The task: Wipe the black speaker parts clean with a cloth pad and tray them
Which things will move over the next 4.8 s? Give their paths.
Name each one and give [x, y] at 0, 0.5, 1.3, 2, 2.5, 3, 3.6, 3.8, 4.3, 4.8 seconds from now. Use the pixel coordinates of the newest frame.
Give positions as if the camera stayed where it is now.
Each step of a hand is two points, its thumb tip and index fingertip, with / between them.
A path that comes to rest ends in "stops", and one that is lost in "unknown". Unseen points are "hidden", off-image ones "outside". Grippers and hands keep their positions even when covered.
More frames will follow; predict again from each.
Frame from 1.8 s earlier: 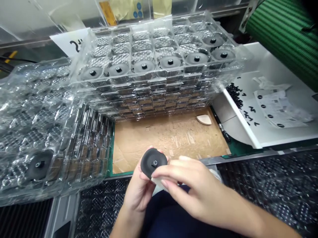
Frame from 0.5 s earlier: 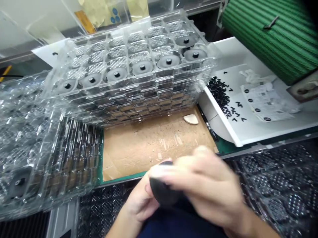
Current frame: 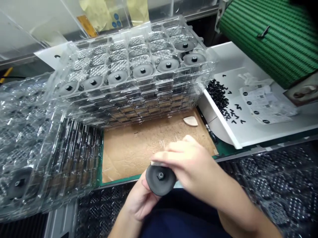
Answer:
black round speaker part: [160, 178] [146, 180] [122, 178] [124, 181] [139, 152] [138, 157] [136, 164] [136, 179] [131, 187] [127, 186]
white wedge-shaped cloth pad: [159, 163] [127, 168] [115, 197] [130, 153] [171, 150] [136, 127] [170, 164] [133, 174] [140, 197] [162, 165]
left hand: [157, 177]/[164, 165] [142, 183]/[148, 162] [122, 182]/[130, 162] [112, 189]/[130, 161] [124, 158]/[143, 140] unknown
right hand: [158, 163]/[146, 168] [146, 163]/[131, 168] [110, 191]/[103, 191] [136, 156]/[127, 157] [171, 148]/[167, 147] [148, 125]/[138, 127] [169, 159]/[165, 157] [148, 177]/[136, 166] [141, 194]/[130, 193] [160, 162]/[155, 159]

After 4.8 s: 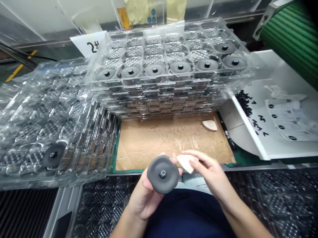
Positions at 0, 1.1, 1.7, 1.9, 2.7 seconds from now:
black round speaker part: [163, 175] [170, 177] [166, 167] [160, 168] [164, 164]
white wedge-shaped cloth pad: [187, 163] [155, 164] [174, 158] [165, 182] [156, 174]
left hand: [148, 183]/[165, 158] [164, 180]/[174, 155] [159, 171]/[164, 150] [161, 171]/[161, 153] [164, 173]/[176, 162]
right hand: [186, 159]/[179, 156] [178, 160]/[160, 164] [183, 157]/[174, 148] [161, 178]/[151, 180] [174, 168]/[157, 172]

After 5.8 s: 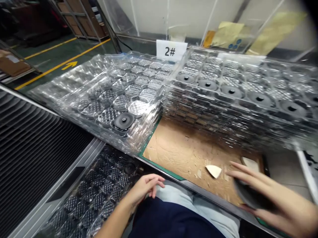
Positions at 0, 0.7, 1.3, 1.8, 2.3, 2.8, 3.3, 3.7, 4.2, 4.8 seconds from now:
black round speaker part: [252, 194] [210, 202] [200, 147] [209, 158] [228, 173] [232, 193] [218, 175] [209, 163] [200, 158] [211, 161]
white wedge-shaped cloth pad: [214, 171] [214, 171] [211, 170] [218, 162] [222, 178] [232, 175] [212, 171] [205, 165] [205, 156] [218, 168]
left hand: [159, 176]/[163, 180] [201, 181]/[216, 206] [195, 144]/[197, 143] [218, 163]/[209, 153] [238, 184]/[229, 170] [242, 196]/[231, 187] unknown
right hand: [233, 198]/[220, 177] [219, 208]/[200, 175] [214, 170]/[210, 166] [222, 159]/[211, 154] [243, 187]/[230, 173] [251, 183]/[225, 176] [244, 181]/[227, 164] [212, 169]/[209, 161] [207, 158]/[203, 153] [232, 169]/[222, 160]

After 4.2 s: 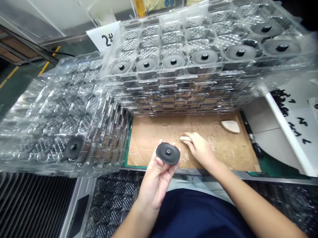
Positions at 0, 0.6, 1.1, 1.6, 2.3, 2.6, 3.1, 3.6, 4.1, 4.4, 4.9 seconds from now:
black round speaker part: [168, 153] [174, 155] [177, 173] [180, 170] [178, 169] [177, 165] [169, 152] [176, 160] [177, 161] [178, 165] [173, 155]
white wedge-shaped cloth pad: [185, 139] [180, 168] [182, 162] [193, 195] [203, 190] [202, 180] [193, 155] [192, 178] [211, 173] [197, 183] [205, 191]
left hand: [160, 155]/[161, 141] [180, 168]/[171, 146] [180, 173]/[177, 153] [185, 183]/[179, 154] [182, 177]/[171, 149] [181, 173]/[169, 146] [163, 156]/[162, 140] [181, 165]/[177, 142] [177, 175]/[171, 146] [180, 171]/[177, 147] [168, 159]/[168, 138]
right hand: [186, 142]/[182, 138] [184, 163]/[172, 157] [181, 168]/[167, 163] [190, 185]/[174, 178] [201, 184]/[186, 179] [197, 177]/[185, 174] [192, 152]/[187, 149] [190, 172]/[177, 170] [208, 170]/[201, 165] [195, 181]/[181, 179] [197, 186]/[191, 186]

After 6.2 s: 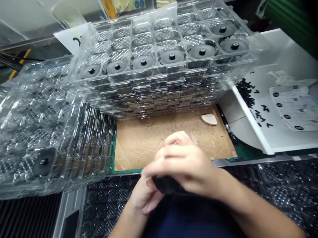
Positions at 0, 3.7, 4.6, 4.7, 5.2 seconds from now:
black round speaker part: hidden hidden [157, 156] [160, 159] [159, 170]
white wedge-shaped cloth pad: [147, 173] [141, 181] [180, 144] [166, 149] [169, 183]
right hand: [164, 160]/[151, 168] [166, 176]/[149, 181] [177, 146]/[171, 141] [173, 148]/[164, 141] [169, 178]/[158, 177]

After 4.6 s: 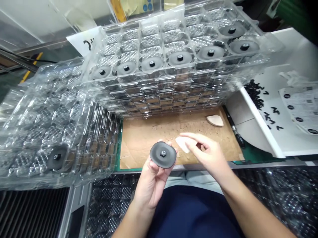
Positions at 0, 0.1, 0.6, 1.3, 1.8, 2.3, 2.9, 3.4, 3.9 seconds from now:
black round speaker part: [163, 155] [166, 157] [165, 168] [162, 173] [161, 183] [151, 172] [146, 159] [153, 163] [157, 179]
white wedge-shaped cloth pad: [185, 143] [172, 148] [176, 180] [189, 151] [142, 173] [175, 153] [173, 162] [159, 171] [141, 164]
left hand: [156, 159]/[162, 142] [159, 161]/[164, 144] [160, 174]/[166, 149] [150, 184]/[161, 154] [149, 184]/[164, 159] [140, 185]/[153, 154] [138, 167]/[145, 145] [155, 168]/[156, 148] [151, 176]/[165, 157]
right hand: [182, 145]/[176, 141] [179, 146]/[171, 140] [176, 175]/[165, 175] [189, 152]/[184, 146] [164, 163]/[148, 167] [177, 153]/[170, 150] [175, 156]/[170, 155] [152, 168]/[143, 167] [160, 163]/[147, 166]

